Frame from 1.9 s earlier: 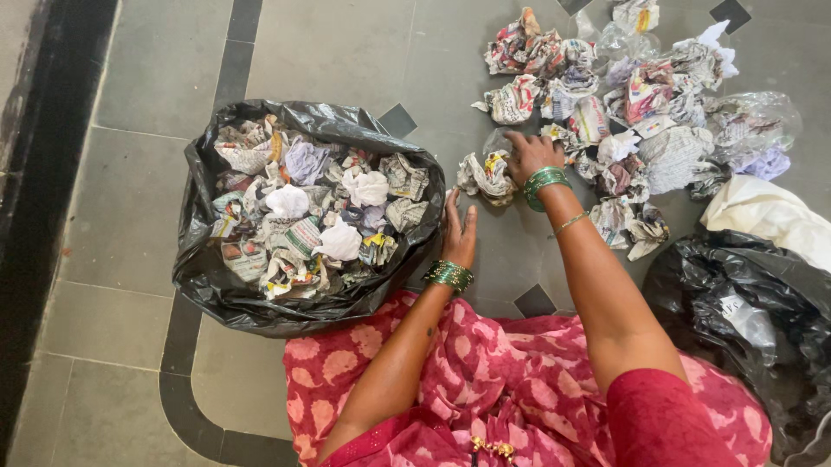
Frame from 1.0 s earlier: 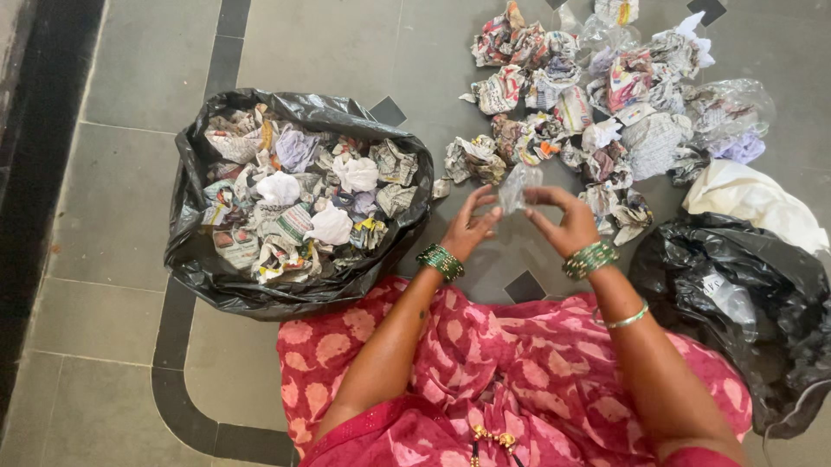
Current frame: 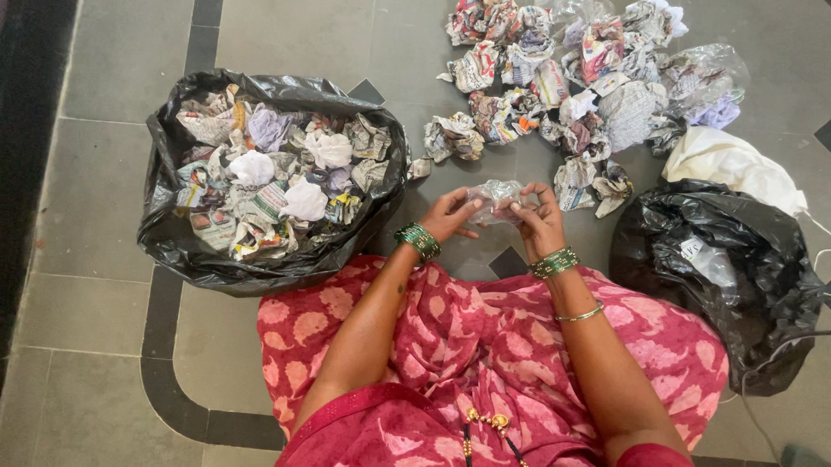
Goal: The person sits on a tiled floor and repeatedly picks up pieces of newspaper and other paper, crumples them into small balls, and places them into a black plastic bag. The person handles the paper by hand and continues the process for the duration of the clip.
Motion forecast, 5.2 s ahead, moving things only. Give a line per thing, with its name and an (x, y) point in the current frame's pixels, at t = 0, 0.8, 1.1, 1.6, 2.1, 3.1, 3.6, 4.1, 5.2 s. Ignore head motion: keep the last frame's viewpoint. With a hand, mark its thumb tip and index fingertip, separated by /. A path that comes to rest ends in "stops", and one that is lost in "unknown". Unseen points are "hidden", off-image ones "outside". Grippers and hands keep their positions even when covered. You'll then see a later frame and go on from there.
small clear plastic wrapper: (499, 201) (480, 197) (488, 204) (469, 207) (471, 212) (482, 222) (475, 214) (474, 224) (481, 216)
left hand: (478, 203)/(484, 195) (464, 197)/(471, 187) (474, 207)/(476, 189) (471, 212)/(470, 187) (472, 210)/(470, 197) (482, 225)/(483, 208) (473, 208)/(473, 199) stops
right hand: (517, 206)/(523, 191) (490, 210)/(503, 182) (492, 209)/(507, 176) (484, 213)/(486, 191) (475, 221)/(477, 198) (492, 214)/(505, 205) (503, 202)/(491, 201) (480, 219)/(475, 205) (482, 217)/(483, 194)

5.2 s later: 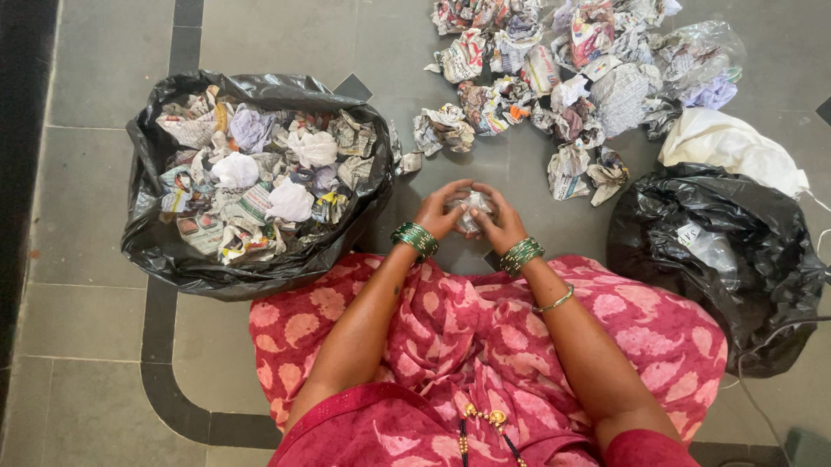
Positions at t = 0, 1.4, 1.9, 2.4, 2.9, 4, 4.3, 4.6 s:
small clear plastic wrapper: (473, 210) (471, 206) (471, 202) (475, 215) (474, 209) (726, 253) (684, 271) (698, 251)
left hand: (465, 207)/(469, 181) (467, 206)/(464, 195) (464, 203)/(465, 192) (472, 207)/(473, 210) (475, 212)/(476, 204) (685, 265)/(680, 234) (655, 252)/(646, 220) (647, 267)/(651, 206)
right hand: (473, 211)/(474, 187) (486, 214)/(466, 198) (476, 205)/(473, 200) (478, 204)/(479, 210) (479, 201)/(476, 209) (717, 259)/(746, 241) (663, 271)/(678, 254) (682, 271)/(721, 248)

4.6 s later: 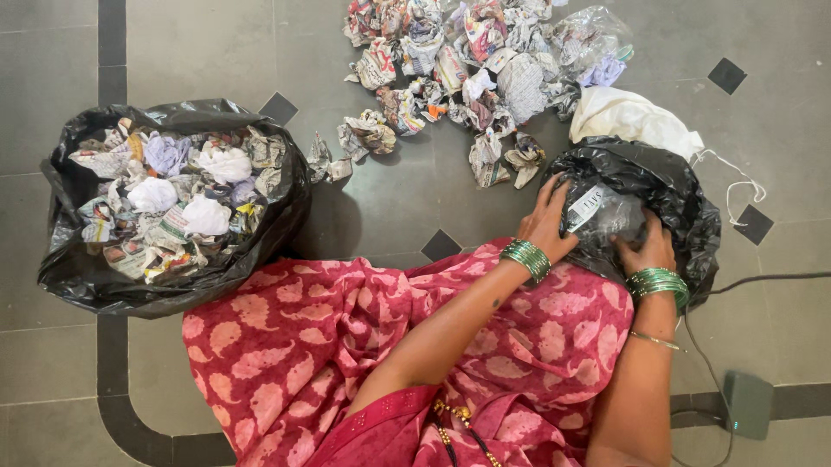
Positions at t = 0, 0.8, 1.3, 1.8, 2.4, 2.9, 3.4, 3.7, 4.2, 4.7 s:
white plastic carry bag: (632, 122) (637, 121) (634, 102) (466, 125) (403, 186) (436, 197) (431, 194) (412, 186) (424, 208) (426, 243)
lavender crumpled paper ball: (602, 71) (602, 71) (602, 71) (594, 85) (626, 89) stops
left hand: (573, 237)/(567, 180) (573, 254)/(564, 206) (561, 250)/(558, 216) (420, 182)/(465, 183) (399, 211)/(391, 179) (402, 206)/(405, 197) (398, 216)/(391, 175) (415, 215)/(396, 176) (408, 207)/(405, 186) (414, 215)/(420, 216)
right hand: (614, 239)/(645, 212) (567, 146)/(567, 130) (596, 116)/(600, 113) (480, 204)/(473, 194) (414, 254)/(422, 247) (459, 196)/(461, 195) (477, 199)/(480, 164) (410, 241)/(403, 191) (447, 209)/(464, 173) (446, 218)/(424, 212)

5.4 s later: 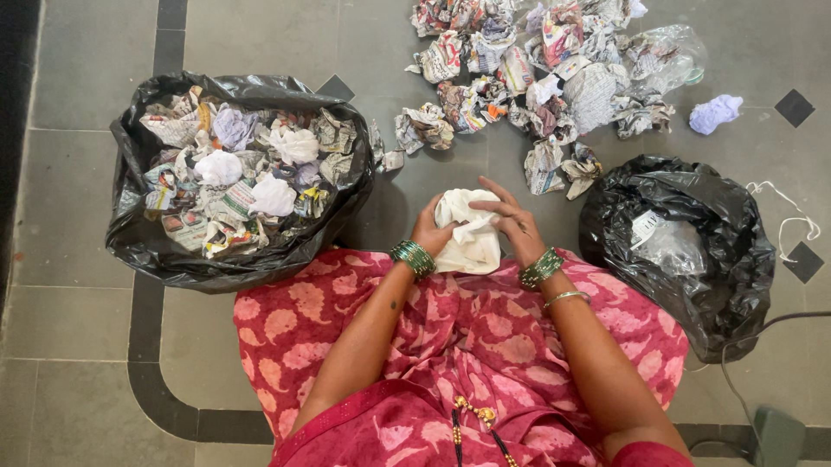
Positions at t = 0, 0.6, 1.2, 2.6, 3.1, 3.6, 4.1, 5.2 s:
white plastic carry bag: (467, 231) (470, 231) (475, 238) (470, 221) (475, 238) (466, 245) (469, 247) (607, 211)
left hand: (460, 222)/(455, 194) (456, 222)/(463, 199) (471, 222)/(470, 216) (469, 225)/(466, 211) (475, 246)/(476, 221) (456, 248)/(460, 237) (463, 243)/(460, 242) (545, 237)/(530, 183)
right hand: (497, 222)/(476, 209) (477, 227)/(475, 193) (480, 229)/(476, 220) (492, 225)/(491, 230) (474, 253)/(477, 228) (474, 250)/(473, 234) (468, 254)/(472, 243) (609, 221)/(618, 201)

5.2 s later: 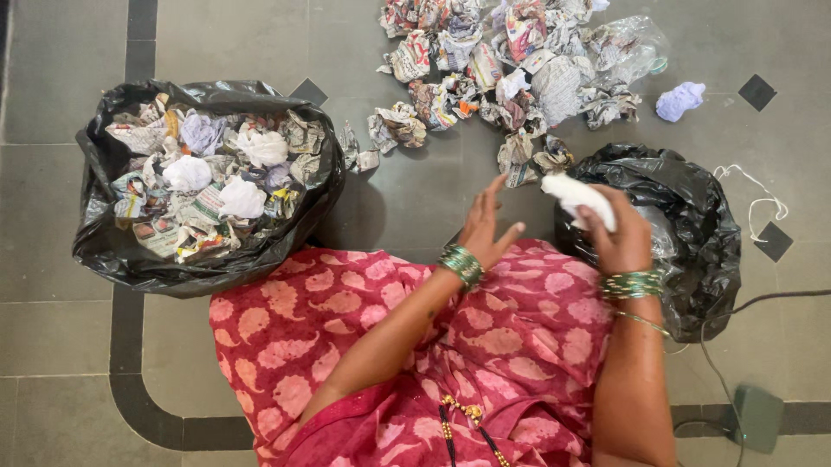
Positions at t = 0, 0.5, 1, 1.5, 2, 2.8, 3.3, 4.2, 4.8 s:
white plastic carry bag: (579, 200) (637, 232) (640, 224) (638, 232) stops
crumpled newspaper with yellow patch: (553, 156) (553, 156) (553, 156) (553, 156) (545, 152) (504, 169) (440, 212) (450, 198) (446, 215)
crumpled grey newspaper piece: (517, 157) (517, 157) (517, 157) (517, 157) (520, 160) (463, 148) stops
left hand: (524, 230)/(507, 177) (609, 254)/(593, 214) (607, 261)/(611, 198) (593, 251)/(579, 195) (518, 223)/(503, 187) (483, 202)/(463, 167) (439, 213)/(437, 195) (423, 192)/(426, 195) (449, 209)/(438, 197)
right hand: (584, 210)/(592, 190) (631, 246)/(654, 231) (624, 234)/(656, 226) (615, 202)/(628, 188) (532, 169)/(538, 151) (503, 173)/(517, 169) (454, 228)/(458, 212) (482, 190)/(486, 185) (467, 208)/(468, 202)

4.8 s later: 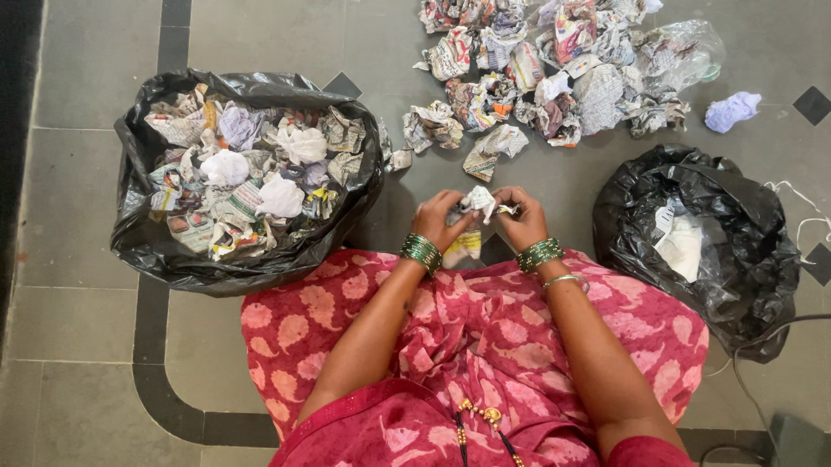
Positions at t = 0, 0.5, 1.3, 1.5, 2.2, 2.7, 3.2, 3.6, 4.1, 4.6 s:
left hand: (477, 212)/(465, 199) (464, 193)/(450, 186) (468, 211)/(470, 187) (467, 210)/(456, 171) (461, 200)/(461, 203) (453, 191)/(466, 201) (468, 204)/(469, 196) (453, 193)/(461, 184) (468, 206)/(469, 187) (473, 208)/(462, 188)
right hand: (493, 211)/(495, 205) (483, 216)/(492, 215) (479, 217)/(478, 195) (492, 212)/(494, 175) (494, 203)/(505, 190) (476, 226)/(472, 209) (481, 210)/(488, 185) (474, 225)/(474, 218) (475, 218)/(476, 200) (485, 207)/(480, 197)

